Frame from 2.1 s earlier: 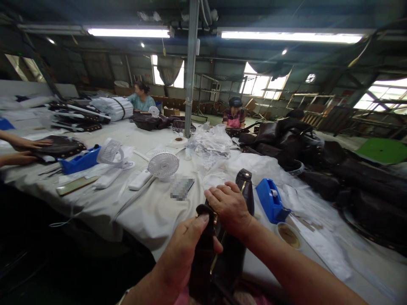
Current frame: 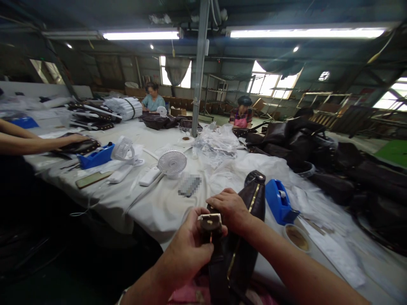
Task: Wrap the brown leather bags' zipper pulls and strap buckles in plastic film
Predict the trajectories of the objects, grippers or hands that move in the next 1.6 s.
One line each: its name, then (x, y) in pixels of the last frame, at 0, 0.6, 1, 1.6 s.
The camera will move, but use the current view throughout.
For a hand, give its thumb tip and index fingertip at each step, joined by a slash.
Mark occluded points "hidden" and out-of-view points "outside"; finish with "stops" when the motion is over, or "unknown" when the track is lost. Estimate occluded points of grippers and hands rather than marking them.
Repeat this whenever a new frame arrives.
brown leather bag with gold zipper and studded strap: (239, 239) (232, 220) (228, 215) (246, 220)
left hand: (219, 248)/(212, 218) (189, 225)/(188, 221) (219, 221)/(215, 206) (254, 249)/(260, 236)
right hand: (211, 212)/(207, 207) (242, 202)/(240, 190) (244, 241)/(241, 226) (259, 249)/(251, 236)

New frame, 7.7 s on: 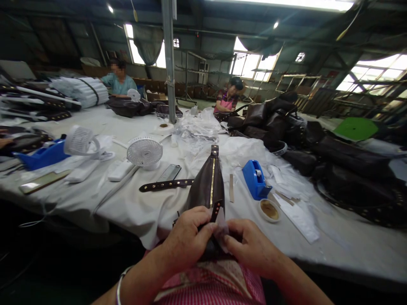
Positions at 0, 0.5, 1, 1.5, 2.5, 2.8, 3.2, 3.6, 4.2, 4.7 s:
brown leather bag with gold zipper and studded strap: (209, 195) (210, 189) (208, 195) (207, 198) (205, 199) (204, 199) (203, 199) (203, 197) (201, 199) (198, 198)
small sheet of translucent plastic film: (220, 227) (213, 211) (219, 197) (221, 197) (216, 202) (220, 199) (219, 199) (219, 200) (221, 203) (218, 205)
left hand: (215, 223)/(213, 238) (212, 216)/(211, 231) (210, 213)/(210, 228) (212, 217)/(211, 233) (209, 221)/(208, 238) (210, 224)/(207, 242) (207, 222)/(206, 240) (207, 221)/(205, 239) (208, 231)/(208, 240) (205, 232)/(211, 235)
right hand: (222, 236)/(222, 249) (223, 222)/(225, 231) (221, 202)/(221, 200) (224, 195)/(227, 203) (217, 201)/(216, 201) (218, 197)/(218, 200) (219, 197)/(218, 201) (211, 205)/(211, 209) (219, 203)/(219, 206) (218, 204)/(219, 203)

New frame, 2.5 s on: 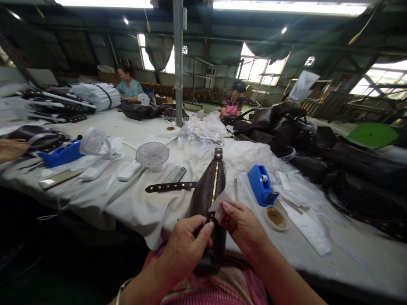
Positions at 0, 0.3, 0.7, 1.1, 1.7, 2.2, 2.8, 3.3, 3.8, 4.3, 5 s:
brown leather bag with gold zipper and studded strap: (210, 202) (209, 202) (208, 202) (208, 200) (206, 201) (203, 201) (202, 201) (205, 204) (207, 204) (211, 206) (206, 211)
small sheet of translucent plastic film: (221, 206) (225, 202) (224, 203) (224, 204) (226, 207) (223, 208) (218, 220) (218, 229) (216, 225) (208, 239) (206, 232)
left hand: (213, 224)/(212, 241) (214, 227)/(211, 246) (212, 225)/(210, 243) (212, 224)/(209, 242) (212, 234)/(213, 243) (210, 235)/(215, 239) (208, 241)/(207, 244) (201, 268)/(205, 233) (204, 282)/(199, 263) (214, 298)/(220, 294) (191, 291)/(193, 300)
right hand: (222, 204)/(221, 205) (223, 200)/(223, 203) (224, 200)/(223, 204) (216, 208)/(215, 212) (224, 207)/(223, 210) (223, 207)/(224, 207) (212, 226)/(212, 228) (210, 247)/(203, 248) (213, 242)/(207, 248) (211, 252)/(209, 259) unknown

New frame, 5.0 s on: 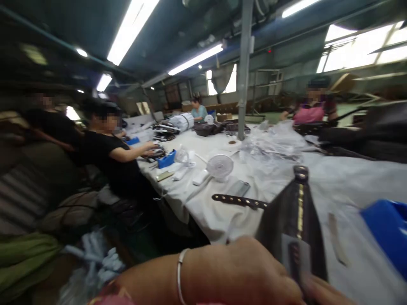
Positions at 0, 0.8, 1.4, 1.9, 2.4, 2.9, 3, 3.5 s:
brown leather bag with gold zipper and studded strap: (294, 233) (295, 234) (297, 235) (304, 233) (304, 230) (307, 232) stops
small sheet of translucent plastic film: (296, 258) hidden hidden (301, 278) (299, 276) (300, 276) (303, 279) (305, 277)

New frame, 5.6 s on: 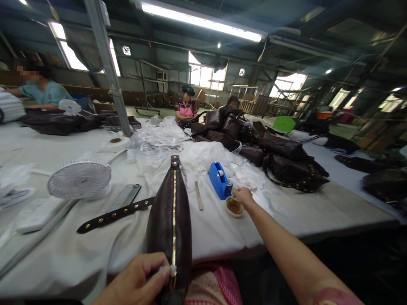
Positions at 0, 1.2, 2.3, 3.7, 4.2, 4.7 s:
brown leather bag with gold zipper and studded strap: (170, 229) (174, 220) (171, 216) (164, 222) (164, 221) (164, 225)
small sheet of translucent plastic film: (168, 270) (197, 255) (190, 253) (177, 271) (174, 268) (172, 264)
left hand: (177, 262)/(168, 291) (195, 265)/(197, 272) (187, 252)/(185, 271) (173, 286)/(177, 288) (174, 270)/(167, 295) (175, 261)/(167, 288)
right hand: (232, 185)/(232, 184) (195, 253)/(208, 255) (191, 263)/(191, 252) (177, 265)/(164, 267) (178, 263)/(178, 278) (184, 239)/(177, 244)

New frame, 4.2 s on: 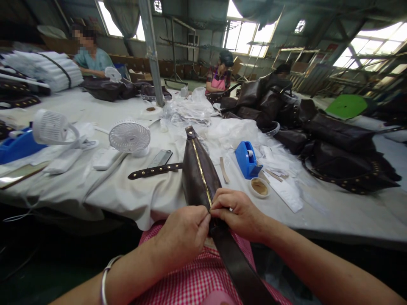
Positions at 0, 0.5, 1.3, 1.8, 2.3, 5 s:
brown leather bag with gold zipper and studded strap: (201, 178) (202, 180) (197, 176) (199, 182) (195, 180) (234, 169)
small sheet of translucent plastic film: (209, 214) (208, 211) (198, 206) (190, 196) hidden hidden
left hand: (208, 216)/(202, 231) (211, 209)/(203, 226) (200, 209)/(198, 215) (174, 186)/(181, 185) (193, 208)/(203, 202) unknown
right hand: (213, 212)/(214, 222) (219, 196)/(212, 198) (211, 211)/(212, 217) (229, 216)/(214, 201) (206, 213)/(209, 220) (238, 172)/(235, 166)

